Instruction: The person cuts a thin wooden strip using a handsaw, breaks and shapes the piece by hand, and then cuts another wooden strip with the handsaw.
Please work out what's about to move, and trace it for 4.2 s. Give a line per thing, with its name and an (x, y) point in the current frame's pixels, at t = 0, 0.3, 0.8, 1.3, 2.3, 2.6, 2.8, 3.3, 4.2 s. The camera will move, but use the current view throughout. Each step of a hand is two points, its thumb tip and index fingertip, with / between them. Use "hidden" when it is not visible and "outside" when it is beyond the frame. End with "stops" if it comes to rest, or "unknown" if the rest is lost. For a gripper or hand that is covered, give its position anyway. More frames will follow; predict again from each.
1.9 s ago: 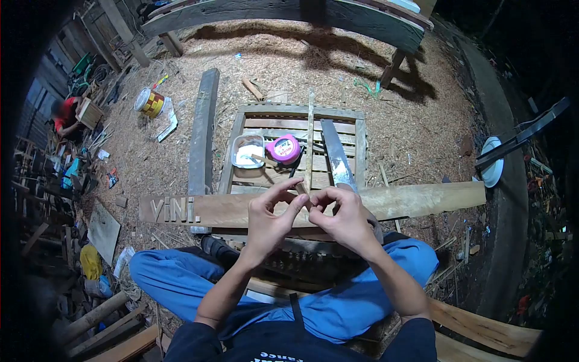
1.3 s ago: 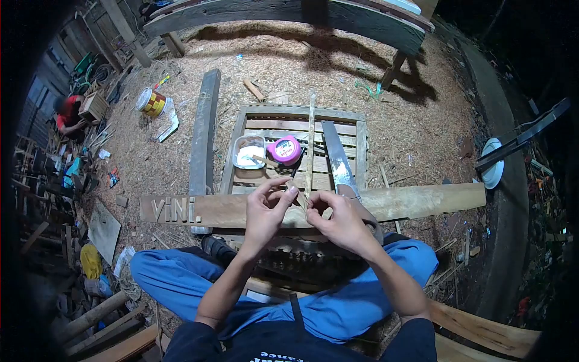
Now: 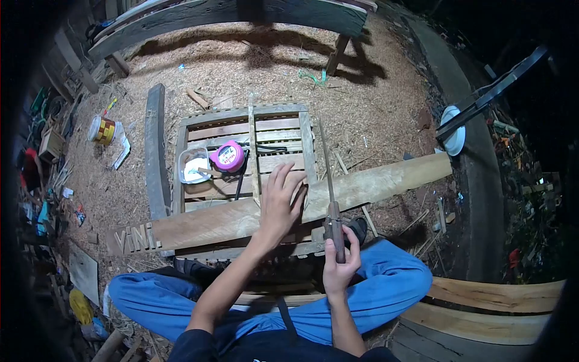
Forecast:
handsaw with wooden handle: (330, 192) (328, 193) (317, 194) (320, 196) (325, 211) (325, 211) (325, 211) (323, 204) (325, 216)
short thin wooden strip: (305, 187) (306, 190) (308, 193) (312, 196) stops
left hand: (304, 190)/(302, 174) (306, 208)/(305, 188) (306, 200)/(305, 186) (312, 221)/(311, 191) (308, 227)/(311, 191) (315, 226)/(312, 190) stops
right hand: (331, 240)/(343, 226) (330, 241)/(339, 228) (326, 239)/(335, 226) (329, 241)/(338, 228) (335, 253)/(343, 240) (341, 250)/(343, 239) (341, 251)/(343, 241) (338, 244)/(337, 235) (336, 251)/(338, 239)

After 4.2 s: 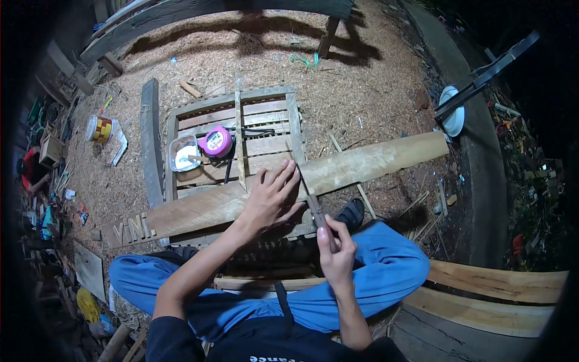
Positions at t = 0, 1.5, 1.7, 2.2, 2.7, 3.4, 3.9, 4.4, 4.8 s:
handsaw with wooden handle: (308, 195) (313, 190) (322, 187) (309, 184) (308, 185) (306, 179) (306, 178) (307, 186) (307, 191)
right hand: (322, 232)/(325, 219) (326, 234)/(330, 223) (337, 235)/(339, 224) (328, 228)/(330, 216) (326, 229)/(327, 220) (324, 223)/(327, 212) (322, 223)/(323, 213) (322, 230)/(324, 220) (322, 237)/(323, 227)

